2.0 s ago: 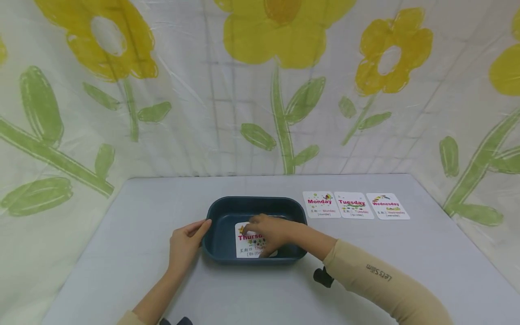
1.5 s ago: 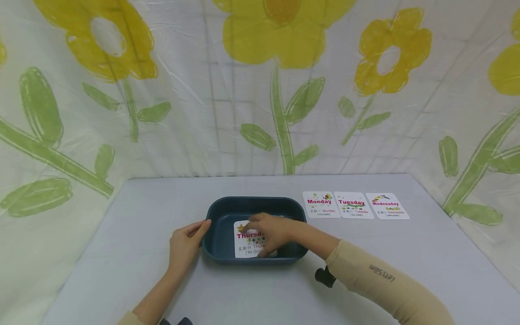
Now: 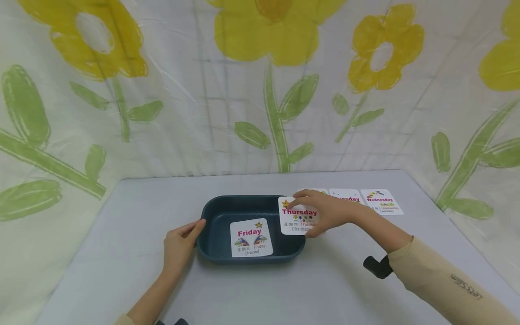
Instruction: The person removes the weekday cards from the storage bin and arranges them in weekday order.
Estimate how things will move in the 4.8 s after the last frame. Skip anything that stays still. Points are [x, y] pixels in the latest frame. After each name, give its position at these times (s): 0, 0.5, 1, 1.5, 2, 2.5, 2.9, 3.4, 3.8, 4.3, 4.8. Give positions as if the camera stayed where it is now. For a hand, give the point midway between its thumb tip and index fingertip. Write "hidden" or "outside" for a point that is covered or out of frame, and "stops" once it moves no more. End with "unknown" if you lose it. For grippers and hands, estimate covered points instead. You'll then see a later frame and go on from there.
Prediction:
Thursday flashcard: [300, 216] [331, 220] [328, 232] stops
right hand: [293, 223] [324, 227] [324, 238] [321, 240] [321, 240] [320, 241] [327, 241] [337, 247] [330, 237] [292, 227] [260, 230]

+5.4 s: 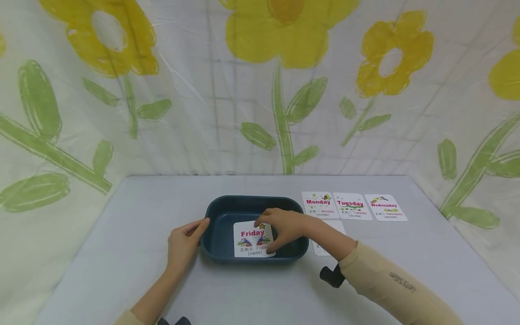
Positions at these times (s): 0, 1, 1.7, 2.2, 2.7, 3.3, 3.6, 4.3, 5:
Friday flashcard: [254, 238] [254, 239] [253, 237] [261, 227] [282, 219] [317, 221] [328, 222] [339, 227] [359, 236]
right hand: [257, 240] [252, 245] [250, 243] [259, 234] [282, 226] [315, 229] [327, 231] [338, 236] [356, 242]

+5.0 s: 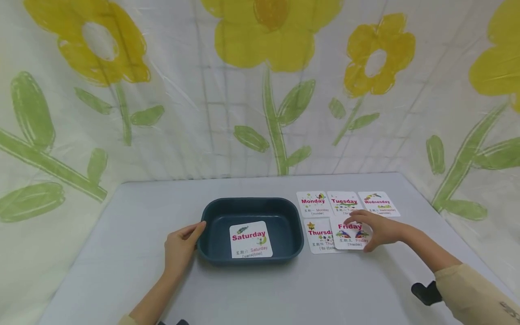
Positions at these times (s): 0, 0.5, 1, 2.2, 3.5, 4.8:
right hand: [350, 239] [357, 240] [357, 241] [359, 239] [299, 224] [249, 246]

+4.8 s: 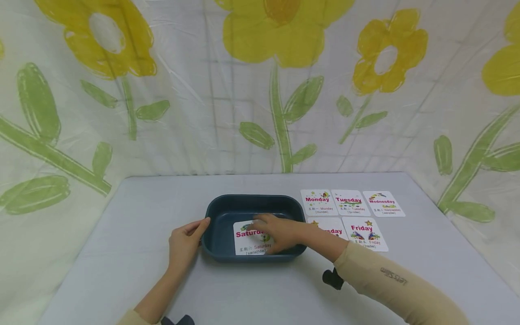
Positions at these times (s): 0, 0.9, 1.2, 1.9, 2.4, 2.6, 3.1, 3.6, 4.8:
Saturday flashcard: [254, 237] [254, 237] [255, 237] [255, 236] [258, 229] [263, 226] [287, 221] [310, 219] [342, 229]
right hand: [253, 244] [251, 244] [251, 245] [250, 242] [255, 235] [260, 232] [283, 228] [307, 227] [338, 234]

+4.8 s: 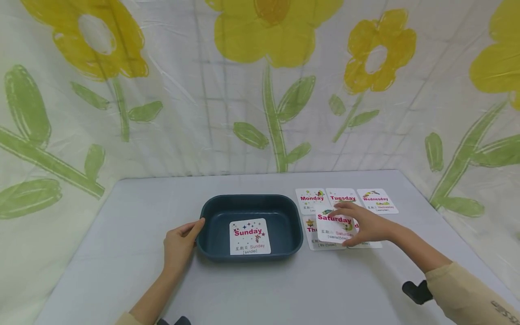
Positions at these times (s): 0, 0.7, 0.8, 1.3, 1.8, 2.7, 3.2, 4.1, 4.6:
Saturday flashcard: [336, 227] [361, 228] [363, 229] [383, 231] [392, 230] stops
right hand: [332, 231] [356, 234] [359, 234] [376, 238] [386, 237] [388, 238] [386, 236] [375, 243] [336, 230]

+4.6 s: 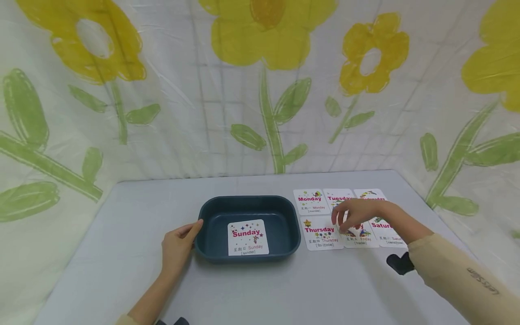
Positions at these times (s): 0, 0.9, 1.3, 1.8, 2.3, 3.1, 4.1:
right hand: [334, 230] [280, 224] [267, 229] [252, 239] [243, 243] stops

